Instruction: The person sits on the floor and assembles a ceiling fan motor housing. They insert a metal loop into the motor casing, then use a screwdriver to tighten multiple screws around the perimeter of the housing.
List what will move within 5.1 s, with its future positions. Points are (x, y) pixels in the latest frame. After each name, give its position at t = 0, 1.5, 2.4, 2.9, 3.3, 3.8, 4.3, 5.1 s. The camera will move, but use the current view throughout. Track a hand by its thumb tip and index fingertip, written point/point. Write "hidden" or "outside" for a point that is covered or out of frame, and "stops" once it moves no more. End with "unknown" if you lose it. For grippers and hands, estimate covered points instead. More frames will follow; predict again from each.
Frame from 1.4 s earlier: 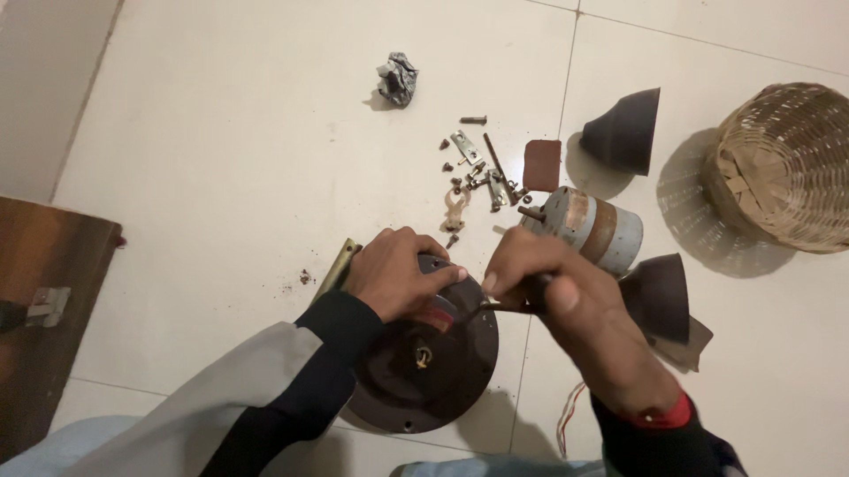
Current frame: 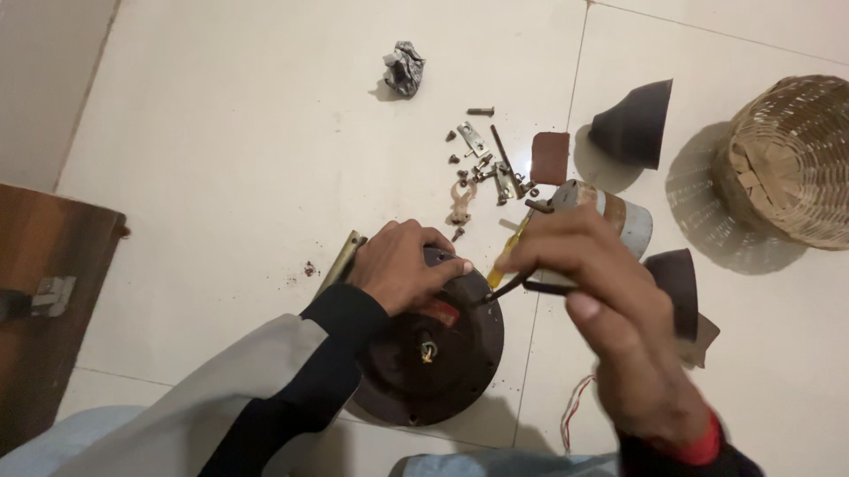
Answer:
dark brown round fan motor housing: (423, 341) (425, 339) (424, 340) (430, 340) (431, 340) (431, 340) (442, 316) (454, 303)
long dark screwdriver: (520, 280) (547, 299) (528, 286) (533, 312) (538, 339) (528, 291) (549, 291) (547, 311)
left hand: (471, 270)/(445, 260) (470, 271)/(445, 259) (469, 269)/(443, 257) (477, 268)/(451, 256) (474, 269)/(450, 258) (475, 269)/(452, 257) (493, 252)/(471, 237) (502, 249)/(482, 232)
right hand: (576, 284)/(524, 261) (559, 225)/(565, 211) (521, 259)/(552, 256) (573, 341)/(530, 316) (570, 424)/(538, 379) (508, 303)/(517, 241) (553, 283)/(584, 273) (583, 327)/(617, 343)

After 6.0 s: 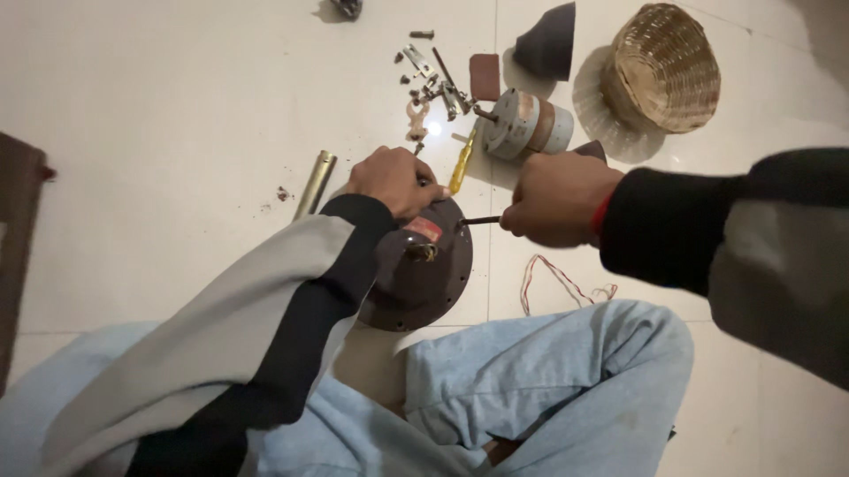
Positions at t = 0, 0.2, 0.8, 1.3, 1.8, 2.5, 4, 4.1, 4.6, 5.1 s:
long dark screwdriver: (507, 219) (513, 212) (500, 213) (519, 210) (504, 214) (513, 228) (519, 211) (523, 217) (512, 219) (521, 209)
right hand: (509, 221)/(533, 226) (522, 222)/(520, 200) (520, 208)/(506, 210) (550, 216)/(520, 197) (550, 211)/(529, 195) (529, 220)/(524, 225) (534, 221)/(538, 202) (553, 245)/(541, 209) (548, 237)/(556, 222) (549, 231)/(532, 197)

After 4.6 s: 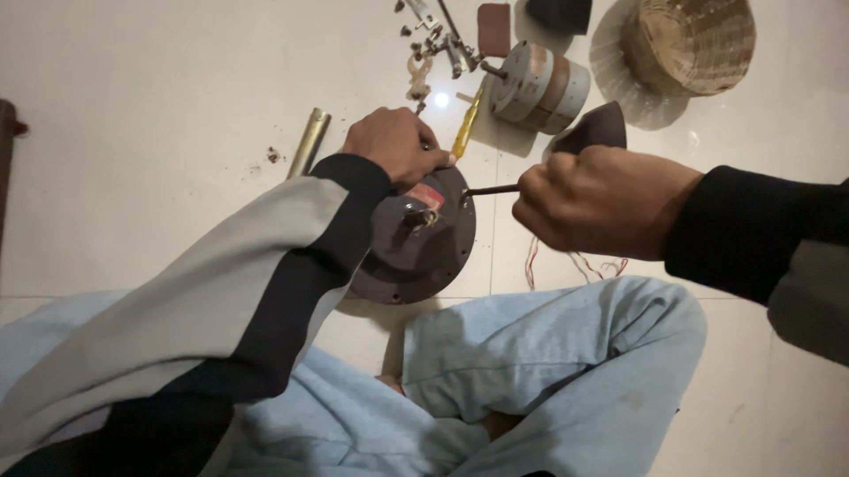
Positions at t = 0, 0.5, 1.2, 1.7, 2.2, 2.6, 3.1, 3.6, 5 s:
dark brown round fan motor housing: (406, 232) (402, 223) (404, 228) (396, 227) (399, 179) (403, 197) (398, 183) (402, 178) (396, 182)
long dark screwdriver: (517, 188) (528, 179) (518, 199) (527, 182) (437, 178) (516, 137) (420, 161) (491, 186) (513, 205)
left hand: (450, 161)/(430, 157) (448, 154)/(425, 147) (452, 161)/(430, 152) (435, 153)/(413, 148) (383, 95)/(367, 107) (387, 109)/(370, 125) (384, 92)/(368, 101) (387, 93)/(374, 100) (388, 101)/(375, 106)
right hand: (555, 208)/(564, 193) (556, 202)/(540, 165) (551, 219)/(567, 201) (542, 164)/(536, 167) (469, 234)/(470, 208) (507, 213)/(521, 152) (450, 248)/(438, 187) (484, 259)/(493, 213) (512, 272)/(523, 235)

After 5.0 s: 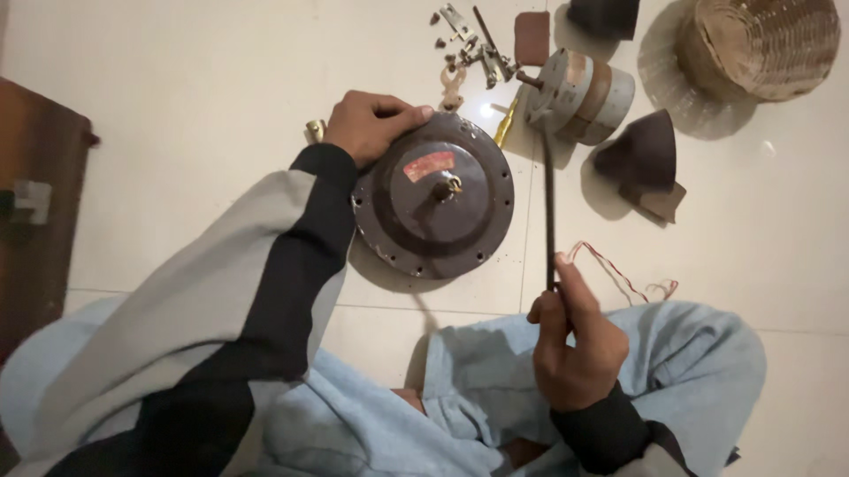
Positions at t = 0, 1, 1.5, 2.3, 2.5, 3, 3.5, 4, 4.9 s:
dark brown round fan motor housing: (432, 195) (429, 212) (429, 225) (421, 238) stops
long dark screwdriver: (549, 219) (511, 101) (510, 113) (505, 88) stops
left hand: (427, 114)/(415, 120) (426, 124)/(416, 124) (435, 137)/(436, 134) (451, 160)/(451, 153) (453, 162)/(456, 155) (456, 168)/(459, 162) stops
right hand: (548, 290)/(561, 251) (534, 197)/(540, 175) (525, 203)/(538, 194) (487, 190)/(479, 171) (487, 193)/(479, 173) (482, 197)/(476, 179) (508, 188)/(496, 167) (498, 198)/(487, 177) (479, 192)/(473, 172)

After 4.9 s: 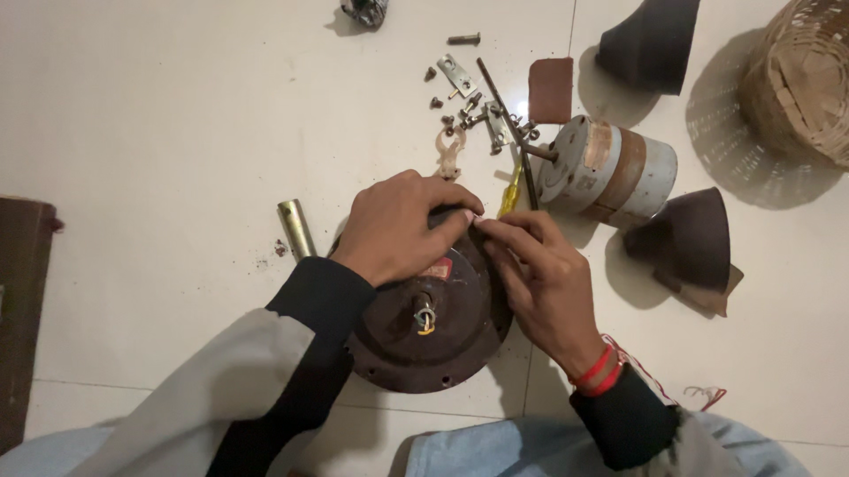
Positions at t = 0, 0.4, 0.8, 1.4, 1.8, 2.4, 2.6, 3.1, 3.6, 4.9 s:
left hand: (466, 217)/(473, 208) (464, 213)/(468, 208) (463, 213)/(465, 209) (465, 216)/(468, 209) (465, 220)/(467, 212) (464, 218)/(461, 211) (462, 221)/(464, 214) (460, 232)/(452, 221) (462, 235)/(462, 220) (464, 235)/(464, 221)
right hand: (493, 246)/(486, 223) (480, 231)/(492, 226) (483, 236)/(482, 221) (479, 246)/(488, 223) (489, 251)/(488, 228) (488, 244)/(483, 229) (487, 246)/(483, 229) (483, 255)/(476, 237) (481, 257)/(474, 236) (471, 251)/(478, 244)

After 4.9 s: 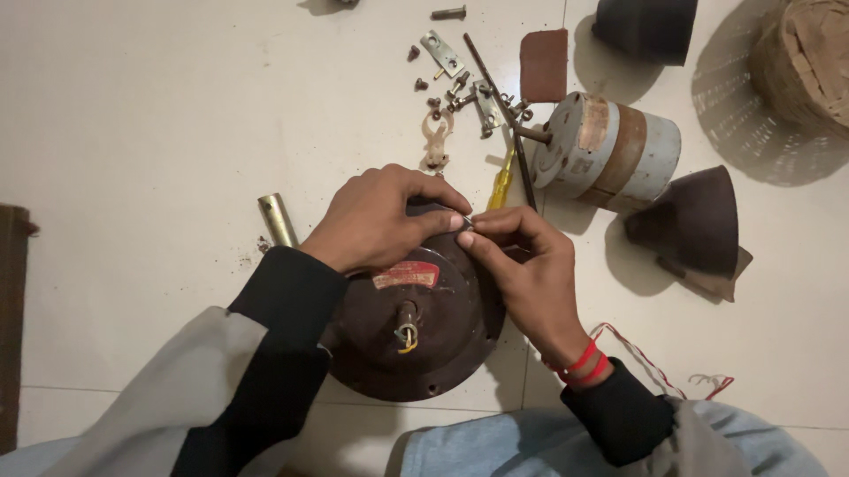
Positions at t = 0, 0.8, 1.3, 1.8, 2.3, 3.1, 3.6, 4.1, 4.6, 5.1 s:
dark brown round fan motor housing: (414, 303) (418, 304) (413, 307) (410, 312) (390, 330) (385, 326) (389, 327) (384, 344) (378, 338) (392, 330)
left hand: (460, 223)/(461, 208) (465, 228)/(465, 214) (450, 224)/(460, 211) (453, 235)/(456, 216) (448, 258)/(447, 239) (459, 261)/(460, 241) (451, 271)/(455, 248) (420, 298)/(432, 273) (402, 286)/(394, 238) (439, 252)/(435, 231)
right hand: (468, 239)/(476, 231) (470, 241)/(478, 235) (471, 246)/(476, 225) (469, 253)/(469, 232) (459, 290)/(462, 263) (474, 292)/(471, 263) (485, 289)/(473, 267) (473, 320)/(463, 285) (473, 309)/(468, 282) (476, 284)/(482, 261)

